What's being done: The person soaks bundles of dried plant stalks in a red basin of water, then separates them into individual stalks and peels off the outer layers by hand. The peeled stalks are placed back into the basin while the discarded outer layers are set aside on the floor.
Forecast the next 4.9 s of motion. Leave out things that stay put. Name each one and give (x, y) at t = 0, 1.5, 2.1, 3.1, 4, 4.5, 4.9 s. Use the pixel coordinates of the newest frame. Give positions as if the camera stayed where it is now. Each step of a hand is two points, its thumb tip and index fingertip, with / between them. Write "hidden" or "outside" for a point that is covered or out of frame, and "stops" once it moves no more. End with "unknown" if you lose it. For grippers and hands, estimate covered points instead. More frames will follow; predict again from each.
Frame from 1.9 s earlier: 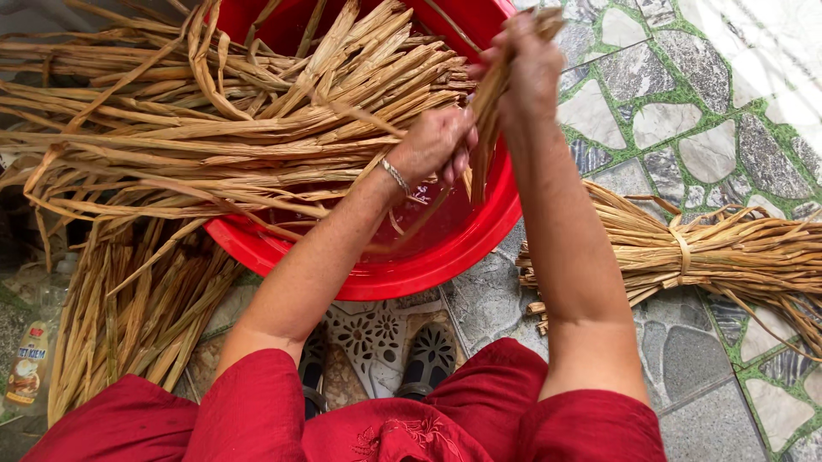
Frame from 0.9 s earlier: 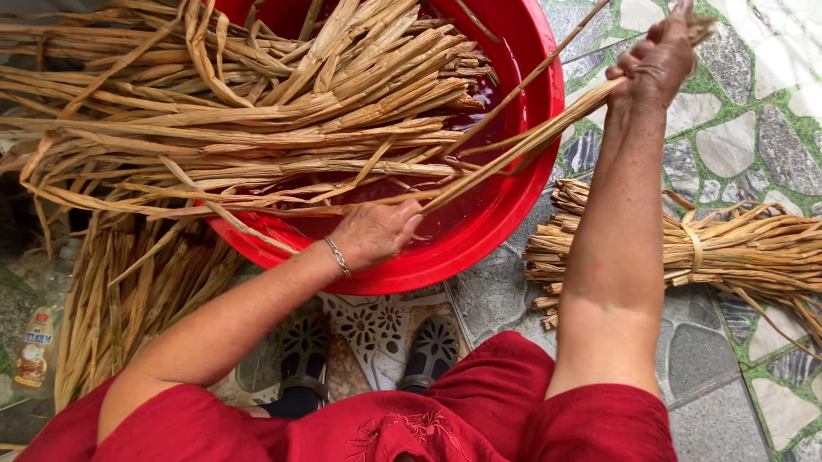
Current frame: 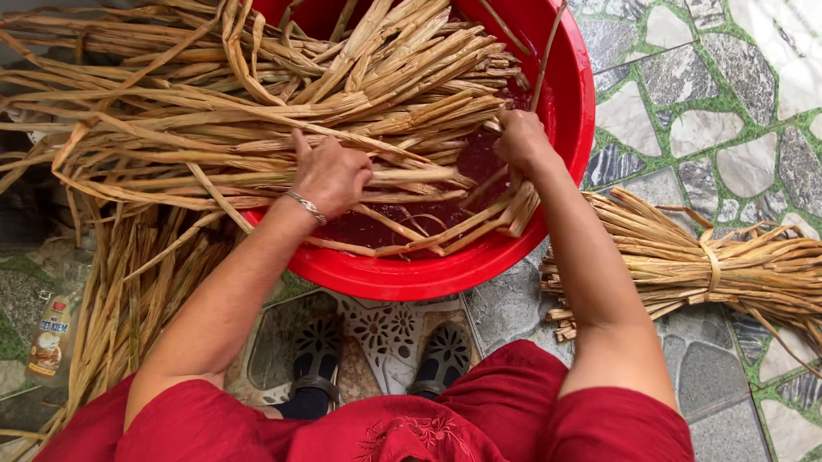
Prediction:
handful of dried stalks: (520, 203) (495, 213) (491, 217) (484, 224) (483, 172) (500, 149) (535, 133)
left hand: (366, 175)/(364, 174) (377, 128)/(379, 134) (391, 138)/(396, 131) (419, 168)/(421, 160) (445, 148)/(452, 151) (469, 139)/(473, 155) (498, 164)/(487, 175)
right hand: (501, 142)/(500, 134) (449, 146)/(452, 150) (435, 149)/(436, 148) (423, 168)/(436, 157) (485, 84)/(482, 91) (534, 61)/(519, 61) (593, 51)/(599, 44)

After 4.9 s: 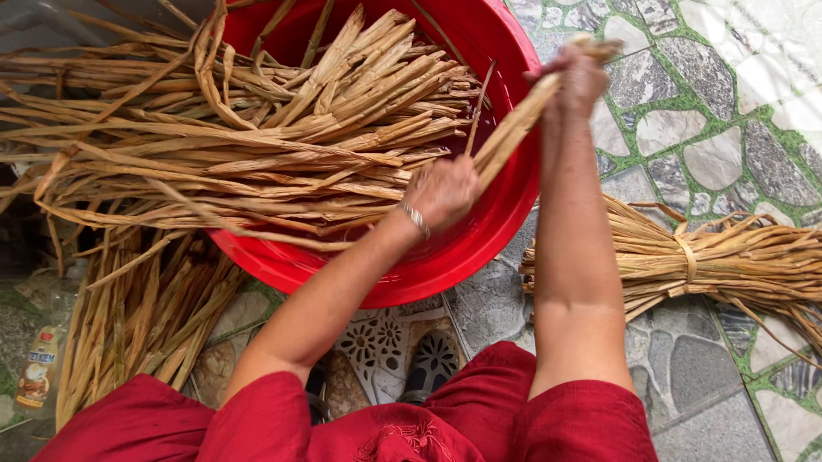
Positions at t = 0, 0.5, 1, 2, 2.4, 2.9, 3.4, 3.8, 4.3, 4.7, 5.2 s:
handful of dried stalks: (506, 139) (555, 160) (575, 139) (445, 197) (507, 141) (538, 138) (473, 206) (425, 246) (465, 226) (476, 212) (455, 183)
left hand: (473, 170)/(463, 182) (437, 242)/(428, 245) (374, 225)/(366, 217) (434, 133)/(433, 140) (463, 189)/(457, 198) (406, 238)/(396, 238) (353, 215)/(382, 180) (346, 200)/(349, 171) (355, 210)/(375, 182) (384, 154)/(379, 154) (418, 142)/(424, 141)
right hand: (555, 57)/(559, 50) (671, 99)/(678, 87) (720, 40)/(696, 44) (438, 110)/(432, 113) (581, 52)/(570, 58) (687, 49)/(668, 53) (445, 156)/(441, 155) (415, 217)/(413, 214) (444, 164)/(443, 173) (461, 164)/(448, 159) (446, 112)/(441, 112)

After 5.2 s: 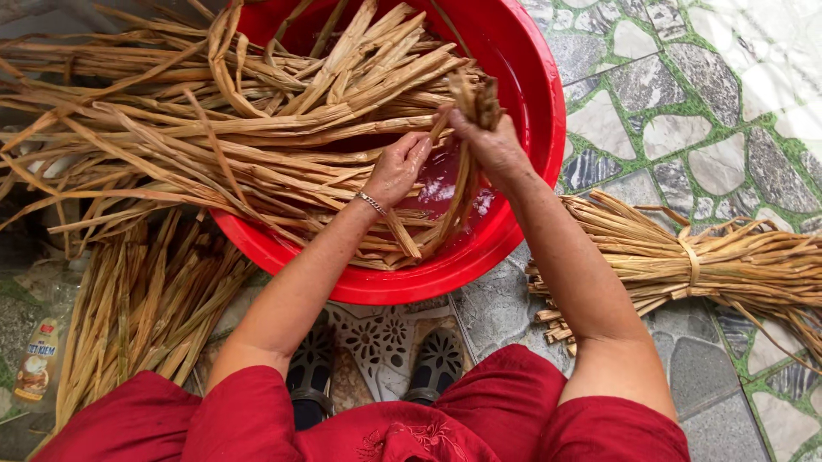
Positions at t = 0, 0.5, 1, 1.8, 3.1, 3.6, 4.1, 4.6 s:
handful of dried stalks: (462, 186) (455, 181) (477, 162) (515, 143) (558, 153) (509, 173) (470, 180) (499, 147)
left hand: (426, 144)/(432, 143) (449, 125)/(452, 135) (481, 113)/(470, 124) (475, 195)/(467, 202) (376, 223)/(383, 217) (406, 161)/(407, 166) (448, 131)/(456, 139) (474, 123)/(464, 130)
right hand: (456, 115)/(451, 115) (453, 114)/(445, 112) (498, 60)/(496, 67) (608, 51)/(605, 51) (701, 32)/(688, 42) (497, 101)/(513, 86) (458, 104)/(451, 107) (519, 31)/(519, 57)

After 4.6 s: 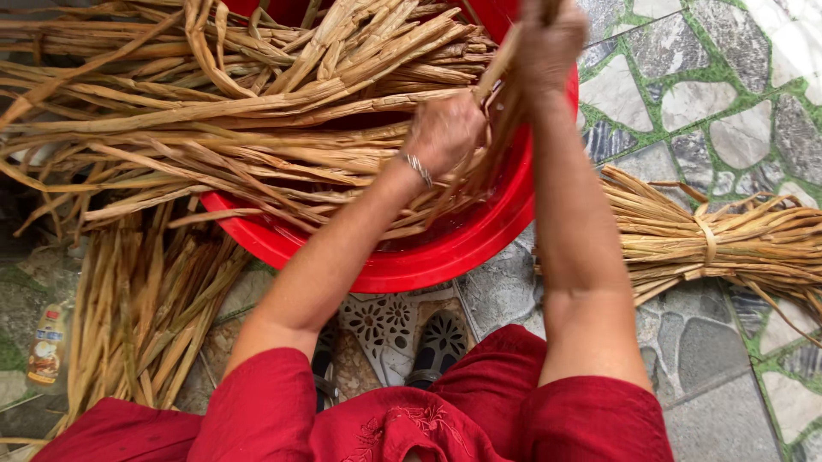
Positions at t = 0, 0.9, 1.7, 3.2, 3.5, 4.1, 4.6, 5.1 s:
handful of dried stalks: (501, 128) (527, 126) (552, 137) (516, 131) (522, 142) (506, 162) (486, 165) (496, 141)
left hand: (475, 103)/(464, 111) (403, 219)/(393, 223) (364, 191)/(366, 191) (441, 166)/(435, 178) (400, 218)/(393, 229) (387, 153)/(389, 157) (429, 110)/(432, 112) (482, 98)/(474, 108)
right hand: (522, 2)/(522, 31) (632, 2)/(627, 11) (662, 17)/(650, 20) (567, 15)/(560, 32) (618, 11)/(609, 18) (501, 73)/(512, 59) (462, 87)/(461, 82) (516, 33)/(512, 38)

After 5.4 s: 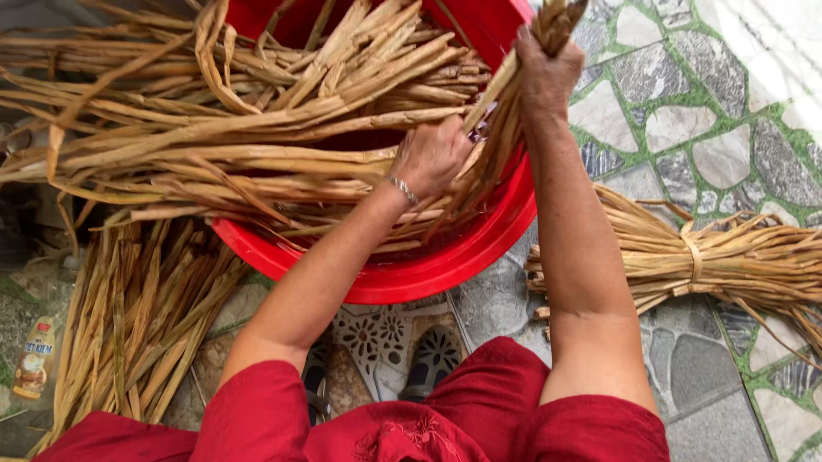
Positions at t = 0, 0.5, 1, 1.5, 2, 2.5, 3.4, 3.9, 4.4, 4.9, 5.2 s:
handful of dried stalks: (495, 141) (524, 133) (529, 146) (538, 151) (492, 170) (483, 176) (527, 130) (523, 138) (538, 144) (548, 155) (524, 137)
left hand: (461, 125)/(455, 132) (440, 187)/(433, 189) (413, 235)/(402, 235) (382, 241)/(385, 229) (406, 159)/(402, 151) (451, 136)/(452, 126) (491, 152)/(482, 161) (447, 216)/(439, 219) (400, 262)/(396, 262) (362, 283)/(349, 285) (319, 240)/(316, 223)
right hand: (517, 32)/(515, 43) (613, 24)/(616, 18) (671, 34)/(685, 31) (669, 37)/(658, 42) (476, 115)/(486, 87) (468, 105)/(476, 95) (577, 32)/(575, 36) (657, 30)/(667, 31) (709, 41)/(724, 35) unknown

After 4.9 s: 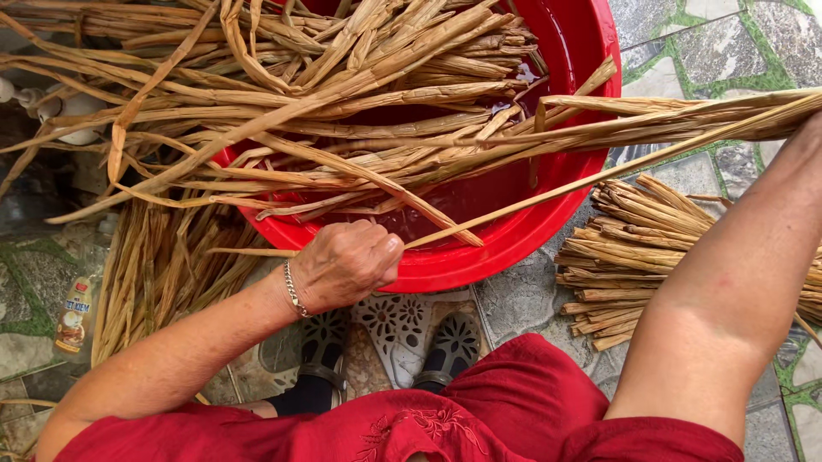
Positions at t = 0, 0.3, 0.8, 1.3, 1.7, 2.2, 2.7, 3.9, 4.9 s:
handful of dried stalks: (604, 131) (575, 111) (541, 87) (466, 155) (503, 157) (496, 157) (538, 138) (504, 176) (504, 183)
left hand: (390, 259)/(377, 259) (347, 212)/(345, 194) (420, 184)/(430, 165) (396, 241)/(393, 233) (422, 91)/(438, 71) (455, 130)/(446, 136) (450, 160)/(445, 110) (421, 119)/(412, 115) (439, 157)/(448, 128)

